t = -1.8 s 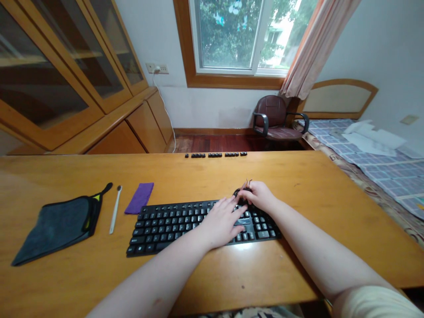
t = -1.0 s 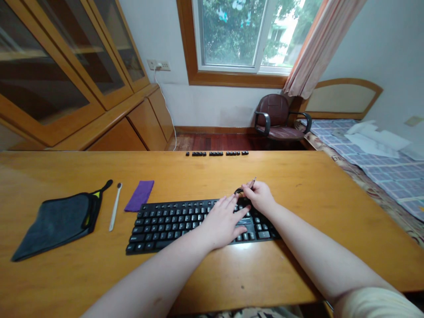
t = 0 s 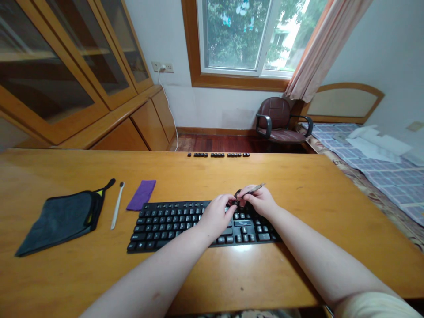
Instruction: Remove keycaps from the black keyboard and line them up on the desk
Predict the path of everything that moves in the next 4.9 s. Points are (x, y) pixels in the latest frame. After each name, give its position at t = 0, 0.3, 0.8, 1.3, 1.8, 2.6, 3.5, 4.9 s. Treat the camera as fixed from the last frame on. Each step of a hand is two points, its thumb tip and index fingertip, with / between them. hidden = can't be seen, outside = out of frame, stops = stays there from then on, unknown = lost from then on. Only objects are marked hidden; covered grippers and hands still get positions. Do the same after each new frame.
wire keycap puller with black handle: (250, 192) (252, 192) (252, 194) (260, 193) (258, 198) (255, 153) (258, 152) (262, 145)
black keycap: (233, 202) (232, 201) (230, 201) (229, 196) (235, 200) (251, 154) stops
left hand: (235, 206)/(237, 201) (233, 205)/(235, 200) (234, 204)/(237, 198) (230, 196)/(230, 193) (233, 200)/(233, 195) stops
right hand: (243, 196)/(239, 198) (241, 197)/(237, 201) (240, 197)/(235, 200) (250, 192)/(241, 193) (235, 207)/(230, 199) (252, 155)/(253, 153) (253, 154)/(254, 152) (266, 150)/(262, 152)

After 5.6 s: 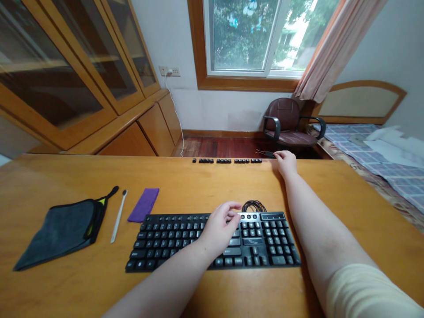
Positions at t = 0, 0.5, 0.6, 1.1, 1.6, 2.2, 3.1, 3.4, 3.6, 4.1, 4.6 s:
black keyboard: (214, 240) (214, 240) (214, 240) (214, 240) (214, 240) (214, 240) (214, 240) (214, 240) (214, 240) (212, 236) (251, 232)
wire keycap puller with black handle: (269, 155) (257, 155) (255, 155) (253, 158) (252, 159) (252, 160) (266, 149) (289, 154) (308, 165) (322, 186) (336, 189)
left hand: (240, 216)/(241, 208) (240, 216)/(241, 208) (240, 216)/(241, 208) (240, 216)/(241, 208) (240, 216)/(241, 208) (240, 216)/(241, 208) (240, 216)/(241, 208) (241, 218)/(244, 211) (250, 235)/(258, 231) (153, 245)/(143, 221) (201, 250)/(188, 216)
right hand: (276, 154)/(273, 155) (264, 157)/(262, 155) (263, 158)/(261, 156) (263, 159)/(259, 157) (264, 159)/(258, 157) (264, 160)/(258, 158) (272, 154)/(270, 152) (285, 158)/(288, 157) (291, 173)/(295, 172) (303, 191)/(305, 185) (315, 193)/(316, 194)

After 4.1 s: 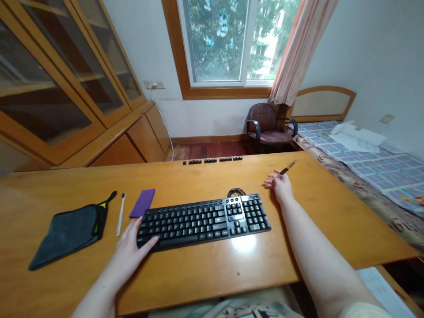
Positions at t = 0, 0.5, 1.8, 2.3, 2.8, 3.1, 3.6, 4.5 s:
black keyboard: (204, 222) (235, 212) (245, 209) stops
wire keycap puller with black handle: (285, 170) (286, 168) (194, 192) (189, 202) (189, 197) (189, 199) (191, 198) (203, 184)
left hand: (155, 233)/(143, 216) (195, 231)/(182, 207) (193, 216)/(195, 202) (194, 216)/(195, 203) (194, 216)/(196, 207) (195, 215)/(198, 203) stops
right hand: (272, 177)/(274, 172) (273, 174)/(275, 175) (185, 199)/(189, 199) (183, 211)/(183, 210) (183, 204)/(185, 206) (183, 205)/(186, 207) (183, 203)/(188, 204) (195, 185)/(200, 192)

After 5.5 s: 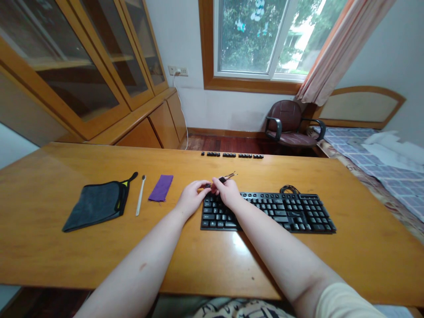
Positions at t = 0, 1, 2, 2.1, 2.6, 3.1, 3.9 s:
wire keycap puller with black handle: (223, 180) (218, 188) (221, 183) (222, 183) (227, 179) stops
black keycap: (209, 186) (203, 187) (199, 186) (198, 186) (198, 186) (199, 183) (199, 161)
left hand: (210, 189)/(211, 185) (203, 184)/(201, 183) (206, 186)/(205, 183) (205, 187)/(205, 183) (201, 188)/(201, 181) (202, 186)/(202, 180) (201, 163)/(198, 161)
right hand: (212, 178)/(212, 189) (207, 187)/(205, 192) (212, 181)/(210, 188) (213, 180)/(210, 188) (219, 174)/(216, 183) stops

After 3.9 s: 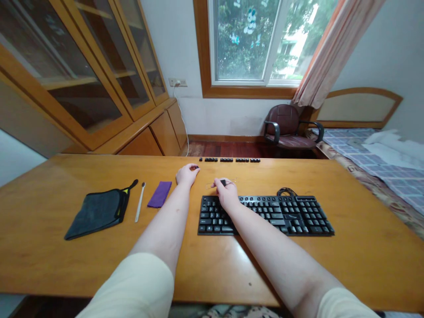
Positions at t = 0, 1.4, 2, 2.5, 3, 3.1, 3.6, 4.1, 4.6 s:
wire keycap puller with black handle: (223, 183) (223, 183) (222, 183) (222, 183) (222, 181) (223, 180) (217, 180) (210, 188) (207, 195)
left hand: (199, 169)/(196, 167) (199, 163)/(202, 163) (199, 164)/(199, 161) (199, 164)/(199, 161) (195, 175)/(194, 170) (196, 183)/(196, 178) (214, 211)/(215, 194) (213, 212)/(212, 197) (212, 212)/(212, 200)
right hand: (215, 179)/(212, 187) (215, 179)/(211, 187) (214, 179)/(211, 187) (214, 179)/(211, 187) (215, 176)/(214, 184) (216, 176)/(216, 183) (211, 182)/(213, 185) (206, 192)/(211, 197) (204, 200)/(207, 203)

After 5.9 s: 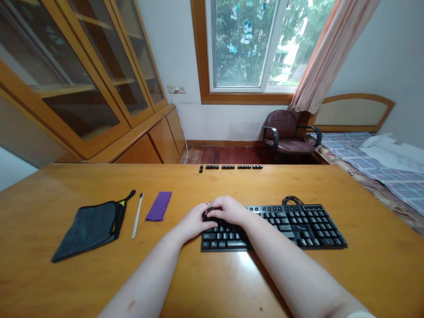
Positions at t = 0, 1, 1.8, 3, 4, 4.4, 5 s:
wire keycap puller with black handle: (208, 212) (223, 195) (219, 198) (217, 201) (222, 196) (228, 192) (227, 191)
black keycap: hidden (214, 210) (208, 210) (206, 208) (203, 198) (201, 198) (206, 176)
left hand: (216, 224)/(218, 211) (215, 220)/(217, 204) (213, 212)/(214, 206) (215, 211)/(215, 207) (206, 202)/(203, 195) (203, 200)/(203, 196) (207, 178)/(208, 175)
right hand: (208, 216)/(206, 216) (214, 195)/(219, 204) (209, 202)/(212, 208) (207, 206)/(209, 210) (212, 198)/(212, 201) (219, 191)/(219, 195) (218, 190)/(218, 195)

